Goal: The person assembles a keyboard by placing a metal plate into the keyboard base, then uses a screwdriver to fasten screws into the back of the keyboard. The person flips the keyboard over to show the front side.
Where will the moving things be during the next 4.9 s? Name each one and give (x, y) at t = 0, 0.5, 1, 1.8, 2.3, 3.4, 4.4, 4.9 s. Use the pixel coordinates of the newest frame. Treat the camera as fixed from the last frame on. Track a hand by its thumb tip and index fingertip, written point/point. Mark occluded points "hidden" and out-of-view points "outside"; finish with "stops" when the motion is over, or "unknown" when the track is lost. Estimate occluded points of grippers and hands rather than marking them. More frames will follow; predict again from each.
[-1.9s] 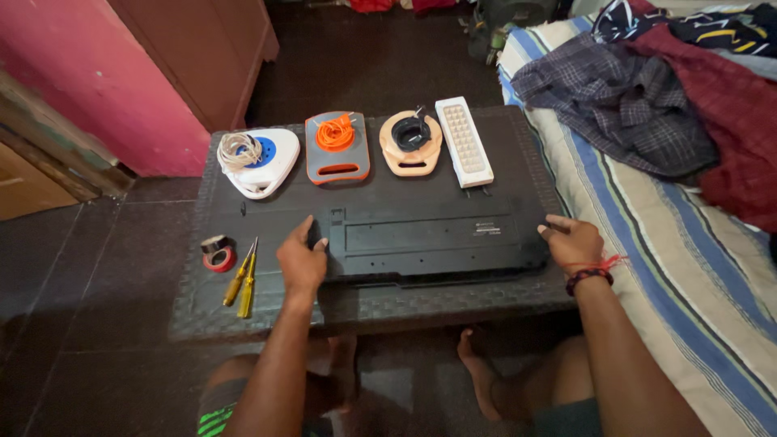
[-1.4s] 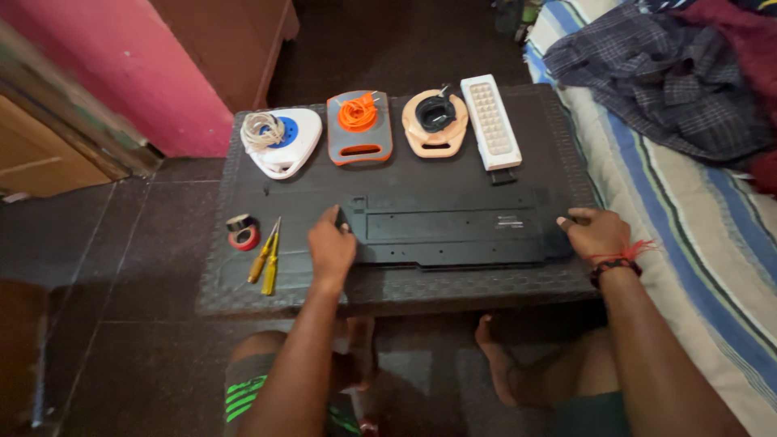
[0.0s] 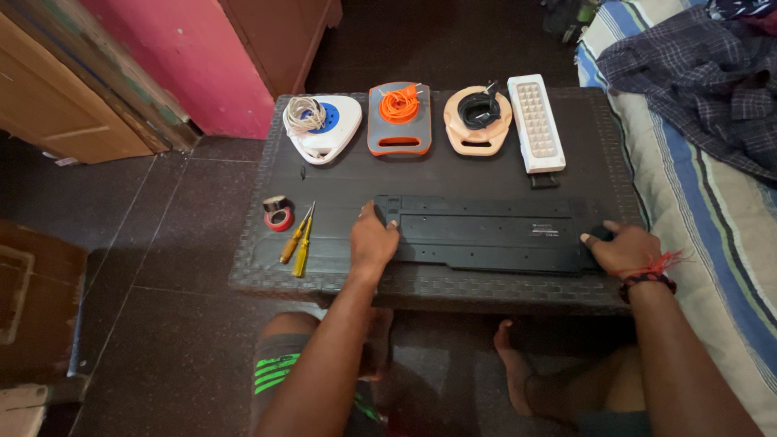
black keyboard: (486, 235) (499, 237) (493, 229) (488, 224) (493, 227) (469, 244) (503, 237) (503, 237)
short amber-handled screwdriver: (295, 238) (295, 238) (295, 238) (295, 238) (295, 238) (295, 238) (295, 238) (307, 224)
left hand: (393, 223)/(367, 201) (392, 210)/(364, 191) (398, 192)/(371, 188) (407, 192)/(378, 192) (416, 204)/(382, 195) (488, 249)/(488, 214) (437, 185)/(450, 186) (335, 198)/(338, 193)
right hand: (584, 239)/(607, 224) (599, 219)/(621, 198) (461, 211)/(463, 191) (445, 220)/(456, 196) (434, 220)/(443, 192) (580, 179)/(580, 168) (445, 180)/(443, 176) (351, 197)/(344, 186)

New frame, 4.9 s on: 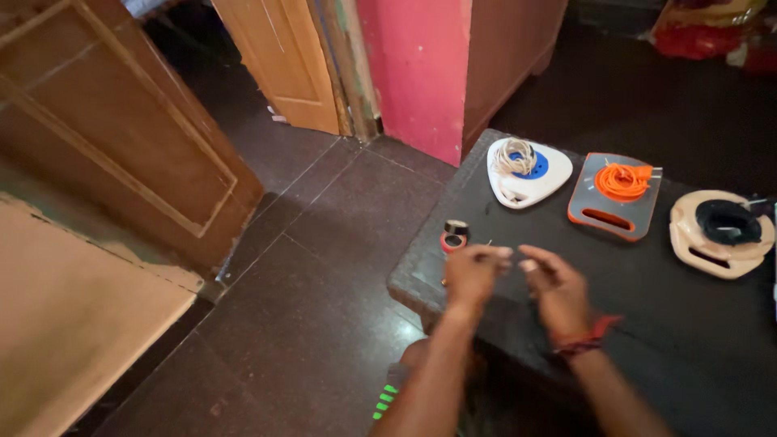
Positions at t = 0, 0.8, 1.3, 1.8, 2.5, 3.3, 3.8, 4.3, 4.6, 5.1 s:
short amber-handled screwdriver: (457, 258) (475, 248) (444, 248) (739, 344) outside outside outside outside (759, 365) (721, 360)
left hand: (500, 254)/(505, 252) (449, 266)/(450, 268) (458, 240)/(462, 243) (662, 310)/(666, 319) (697, 380)/(681, 347) (641, 432)/(677, 343) (637, 433)/(676, 345) (636, 436)/(673, 346) (639, 436)/(677, 347) (674, 436)/(676, 348)
right hand: (525, 265)/(522, 250) (459, 275)/(456, 269) (505, 266)/(505, 255) (700, 338)/(700, 319) (744, 370)/(738, 367) (735, 353)/(736, 354) outside (768, 389)/outside (721, 369)/(729, 364) (688, 361)/(697, 358)

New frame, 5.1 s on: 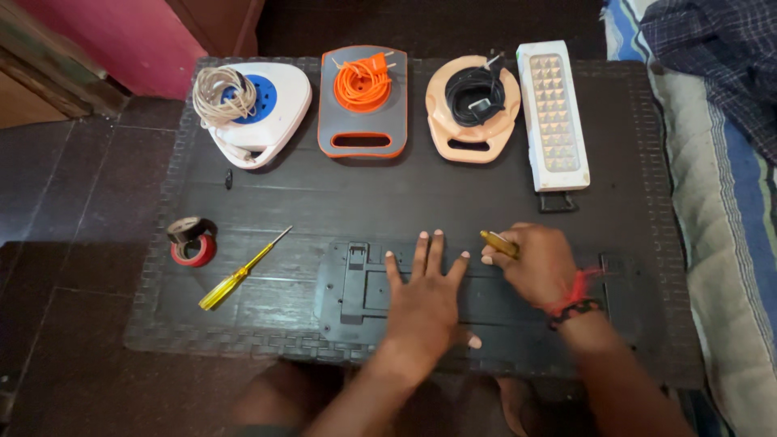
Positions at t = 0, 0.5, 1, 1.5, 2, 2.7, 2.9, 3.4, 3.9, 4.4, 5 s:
short amber-handled screwdriver: (501, 246) (506, 247) (502, 243) (538, 213) (520, 217) (510, 223) (509, 222) (510, 222) (514, 221) (410, 212) (312, 264)
long yellow screwdriver: (244, 271) (244, 271) (244, 271) (244, 271) (244, 271) (244, 271) (244, 271) (244, 271) (244, 271) (244, 271) (267, 272)
right hand: (483, 255)/(492, 245) (491, 262)/(494, 250) (486, 253)/(494, 243) (525, 209)/(514, 199) (511, 214)/(525, 160) (499, 217)/(506, 173) (500, 216)/(506, 173) (499, 218)/(502, 177) (508, 212)/(513, 174) (419, 226)/(412, 213) (310, 309)/(287, 297)

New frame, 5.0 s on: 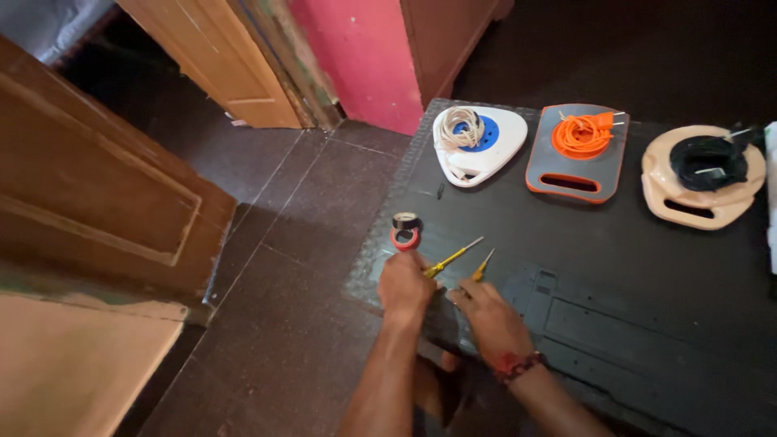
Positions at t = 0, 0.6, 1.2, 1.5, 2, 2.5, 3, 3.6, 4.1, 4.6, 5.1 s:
long yellow screwdriver: (439, 266) (460, 247) outside outside (740, 281) (737, 285) (735, 288) (735, 287) (735, 290) (738, 290) (734, 297)
left hand: (433, 281)/(424, 268) (455, 264)/(447, 264) (631, 315)/(640, 298) (642, 320)/(643, 307) (662, 325)/(665, 317) stops
right hand: (470, 309)/(453, 292) (489, 298)/(473, 261) (775, 268)/outside (765, 276)/outside (734, 276)/(765, 235) (729, 274)/(758, 240) (727, 279)/(752, 243) (722, 278)/(754, 243) (708, 278)/(769, 258) (748, 276)/(754, 244) (735, 290)/(741, 240)

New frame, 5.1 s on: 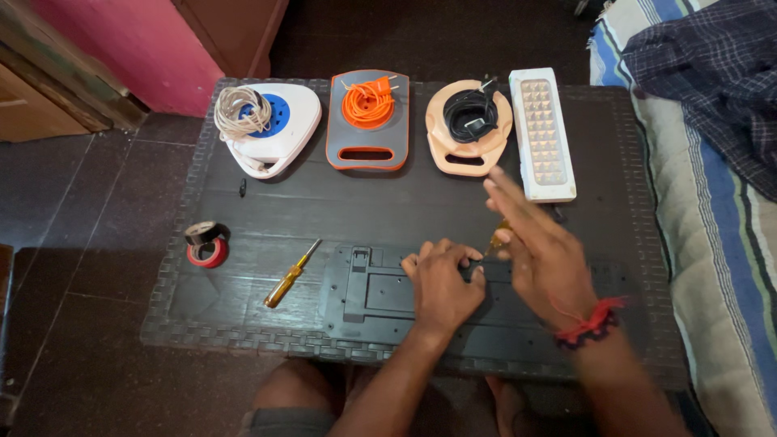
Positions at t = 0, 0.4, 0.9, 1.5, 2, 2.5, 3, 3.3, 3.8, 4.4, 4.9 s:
long yellow screwdriver: (497, 240) (511, 233) (510, 232) (502, 231) (508, 235) (511, 231) (500, 232) (517, 234) (516, 228) stops
left hand: (479, 272)/(479, 260) (494, 289)/(479, 253) (494, 289)/(477, 256) (494, 288)/(480, 255) (498, 290)/(483, 259) (495, 289)/(480, 256) stops
right hand: (499, 233)/(491, 185) (493, 228)/(510, 206) (499, 235)/(499, 200) (499, 234)/(489, 209) (508, 231)/(500, 192) (493, 229)/(518, 203) (488, 236)/(501, 220) (508, 226)/(511, 191) (495, 226)/(518, 197) (488, 229)/(515, 213) (507, 230)/(500, 209)

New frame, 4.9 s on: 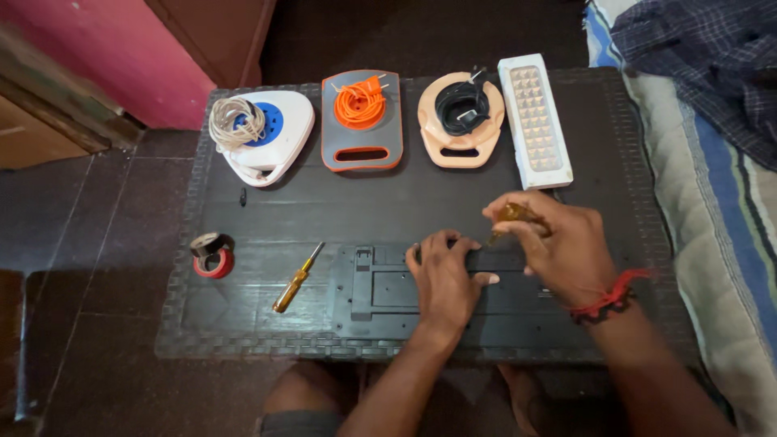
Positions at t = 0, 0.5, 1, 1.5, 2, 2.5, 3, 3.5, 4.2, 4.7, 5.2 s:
long yellow screwdriver: (507, 222) (504, 220) (512, 215) (517, 212) (518, 222) (531, 206) (425, 177) (360, 204) (505, 263) (484, 254) (387, 224)
left hand: (495, 278)/(476, 245) (495, 277)/(475, 243) (493, 333)/(472, 240) (480, 347)/(471, 239) (479, 345)/(468, 241) (466, 262)/(431, 203) (288, 238)/(283, 220) (380, 203)/(381, 196) (508, 305)/(497, 272) (484, 300)/(475, 266) (403, 237)/(383, 233)
right hand: (503, 221)/(495, 201) (506, 213)/(490, 179) (491, 210)/(521, 195) (510, 206)/(512, 165) (494, 215)/(530, 214) (558, 164)/(562, 180) (445, 195)/(444, 184) (388, 226)/(379, 204) (614, 201)/(621, 183) (620, 191)/(624, 190) (598, 189)/(600, 188)

